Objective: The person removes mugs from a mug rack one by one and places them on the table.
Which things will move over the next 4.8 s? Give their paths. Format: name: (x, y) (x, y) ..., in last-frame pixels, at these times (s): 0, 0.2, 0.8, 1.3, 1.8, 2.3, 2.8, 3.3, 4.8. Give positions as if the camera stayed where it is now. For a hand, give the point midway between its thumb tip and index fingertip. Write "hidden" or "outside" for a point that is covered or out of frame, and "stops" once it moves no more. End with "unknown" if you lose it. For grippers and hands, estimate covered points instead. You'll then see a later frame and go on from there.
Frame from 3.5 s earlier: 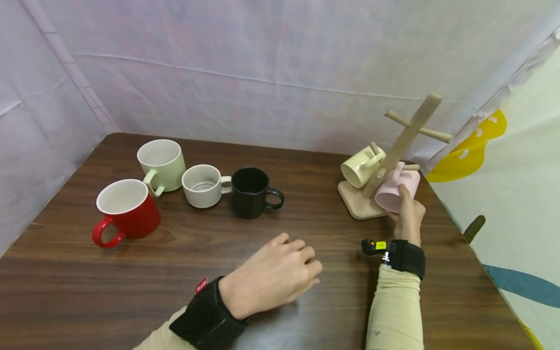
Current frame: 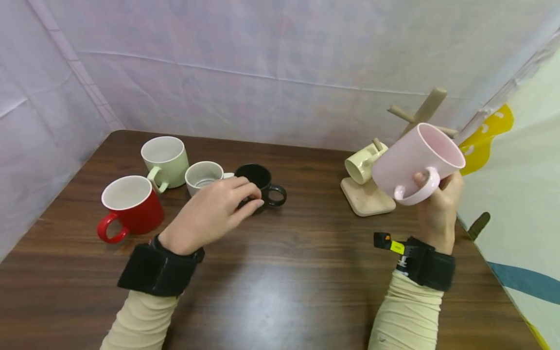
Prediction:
pink mug: (417, 163) (401, 163) (375, 162) (339, 169) (313, 175) (286, 186) (272, 191) (270, 193) (269, 195)
left hand: (259, 202) (255, 200) (249, 195) (249, 194) (252, 197) (257, 194) (266, 195) stops
right hand: (417, 158) (402, 157) (374, 158) (336, 164) (314, 173) (286, 184) (271, 189) (267, 192) (268, 197)

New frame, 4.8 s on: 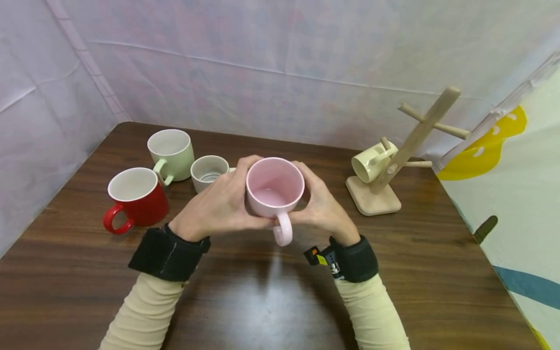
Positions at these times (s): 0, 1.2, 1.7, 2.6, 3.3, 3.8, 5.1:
pink mug: (275, 192) (247, 176) (222, 183) (207, 202) (203, 207) stops
left hand: (268, 193) (237, 177) (214, 183) (198, 200) (196, 203) (195, 204) (189, 211)
right hand: (274, 193) (351, 166) (353, 165) (368, 163) (369, 162) (372, 162) (379, 163)

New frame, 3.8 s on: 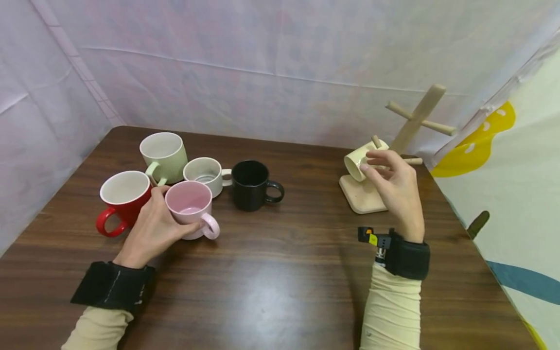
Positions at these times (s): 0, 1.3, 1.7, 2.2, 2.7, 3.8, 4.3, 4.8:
left hand: (188, 205) (182, 212) (182, 212) (181, 206) (183, 184) (272, 205) (264, 207) (261, 207)
right hand: (361, 160) (368, 161) (370, 160) (370, 161) (369, 161) (371, 162) (366, 170) (358, 181)

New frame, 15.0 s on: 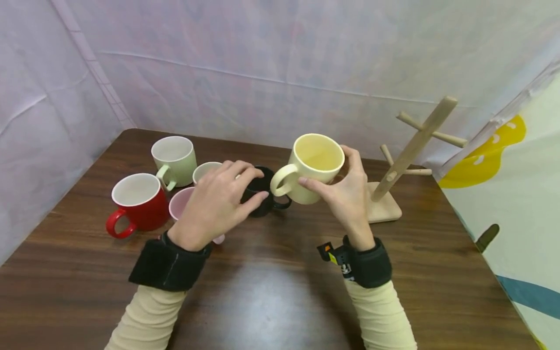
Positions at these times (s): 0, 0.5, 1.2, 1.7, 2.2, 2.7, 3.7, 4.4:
pale yellow mug: (311, 168) (295, 174) (288, 176) (287, 177) (285, 178) (285, 178) (284, 178) (287, 182)
right hand: (315, 163) (297, 168) (289, 173) (289, 173) (287, 174) (287, 175) (304, 161) (354, 154)

